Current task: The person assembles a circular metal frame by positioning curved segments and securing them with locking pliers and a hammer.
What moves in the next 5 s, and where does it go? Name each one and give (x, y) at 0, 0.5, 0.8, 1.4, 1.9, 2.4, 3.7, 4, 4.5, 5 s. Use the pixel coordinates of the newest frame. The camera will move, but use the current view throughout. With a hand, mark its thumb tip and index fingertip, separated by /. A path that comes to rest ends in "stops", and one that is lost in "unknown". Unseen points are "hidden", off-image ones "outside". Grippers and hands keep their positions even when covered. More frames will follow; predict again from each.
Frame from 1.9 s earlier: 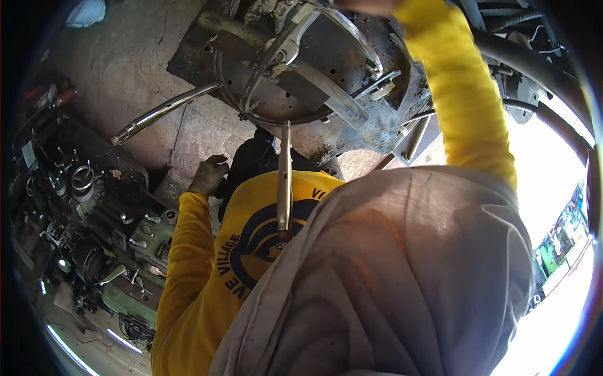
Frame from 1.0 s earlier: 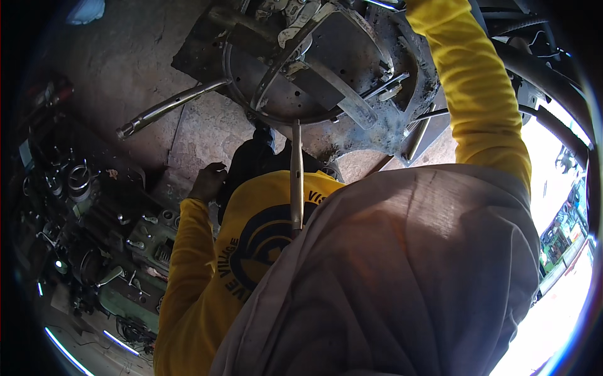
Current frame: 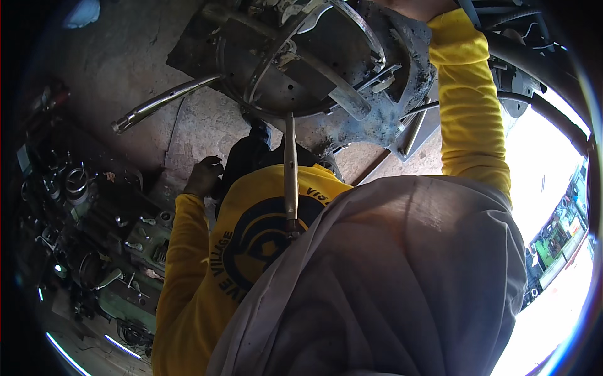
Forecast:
silver adjustable wrench: (318, 12) (304, 14) (300, 11) (330, 40) (319, 6) (302, 8) (293, 14) (325, 25) (325, 8) (307, 9)
right hand: outside outside outside (363, 32)/(363, 22) outside outside outside (353, 8)/(349, 3) outside outside

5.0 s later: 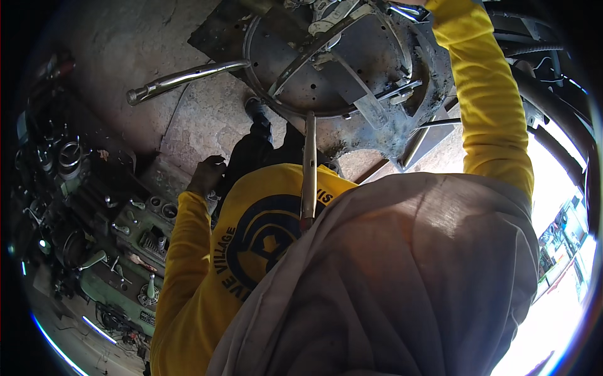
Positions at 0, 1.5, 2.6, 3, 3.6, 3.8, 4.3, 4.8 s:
silver adjustable wrench: (340, 12) (339, 17) (363, 30) (344, 21) (350, 20) (357, 46) (355, 23) (327, 17)
right hand: outside outside (397, 23)/(399, 17) outside (362, 15)/outside (386, 44)/(390, 34) (384, 10)/(400, 13) outside

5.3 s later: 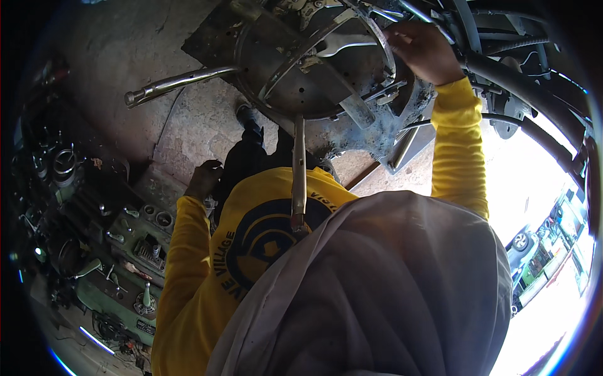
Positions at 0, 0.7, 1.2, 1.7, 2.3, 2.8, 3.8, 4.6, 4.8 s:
silver adjustable wrench: (351, 40) (333, 22) (344, 46) (350, 45) (352, 30) (321, 21) (315, 18) (335, 36) (350, 49)
left hand: (221, 169)/(221, 162) (220, 171)/(219, 162) (220, 170)/(220, 164) (217, 169)/(217, 162) (218, 172)/(219, 161) (216, 179)/(217, 169) (218, 169)/(217, 161) (173, 38)/(174, 37) (198, 49)/(180, 37)
right hand: (390, 37)/(388, 30) (362, 6)/(368, 3) (367, 46)/(371, 37) (391, 49)/(391, 42) (389, 17)/(407, 23) outside outside (372, 23)/(388, 20) (386, 43)/(398, 54)

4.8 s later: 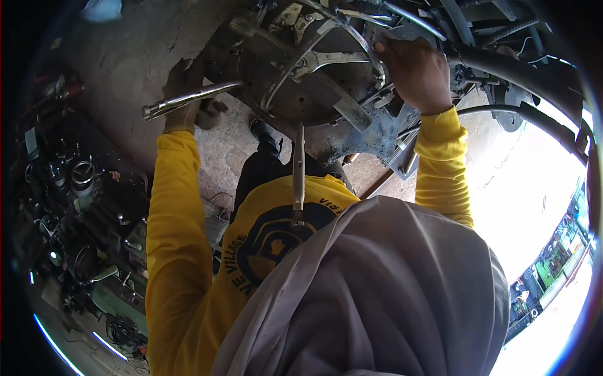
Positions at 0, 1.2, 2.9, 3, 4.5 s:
silver adjustable wrench: (341, 57) (311, 34) (318, 36) (319, 37) (332, 44)
left hand: (206, 68)/(189, 57) (210, 48)/(210, 55) (216, 45)/(218, 56) (217, 45)/(220, 55) (214, 57)/(209, 53)
right hand: (373, 47)/(388, 57) (335, 14)/outside (342, 10)/(349, 4) (342, 12)/(348, 6) (366, 27)/(381, 19)

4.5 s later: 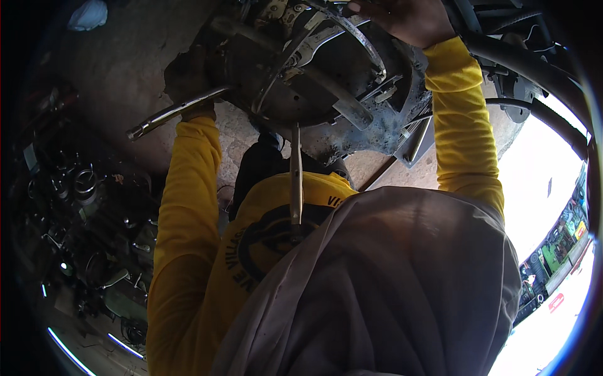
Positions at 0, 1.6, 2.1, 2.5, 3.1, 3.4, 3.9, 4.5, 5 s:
silver adjustable wrench: (326, 35) (317, 28) (311, 31) (333, 36) (334, 61) (352, 28) (319, 26) (298, 29) (318, 38)
right hand: (363, 14)/(378, 4) outside (335, 12)/outside (366, 31)/(375, 14) (408, 37)/(391, 52) (397, 16)/(403, 30) outside (332, 1)/outside (349, 19)/outside

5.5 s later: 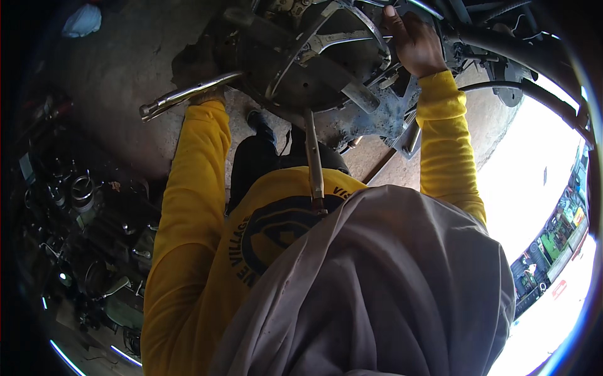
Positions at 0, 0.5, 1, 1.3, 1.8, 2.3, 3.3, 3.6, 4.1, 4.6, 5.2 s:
silver adjustable wrench: (347, 37) (350, 28) (352, 23) stops
left hand: (223, 42)/(211, 41) (205, 48)/(202, 48) (187, 89)/(184, 85) (187, 94)/(193, 88) (199, 105)/(201, 100) (183, 85)/(191, 75) (221, 62)/(236, 52) (222, 57)/(239, 44) (218, 54)/(238, 44) (205, 55)/(227, 24) (218, 57)/(231, 35)
right hand: (388, 26)/(375, 6) (372, 7)/(389, 12) (394, 33)/(399, 28) (448, 136)/(452, 135) (284, 199)/(285, 198) (327, 181)/(323, 182) (261, 189)/(258, 192) (258, 182)/(256, 185) (260, 180)/(261, 182) (298, 174)/(293, 175) (318, 169)/(313, 170)

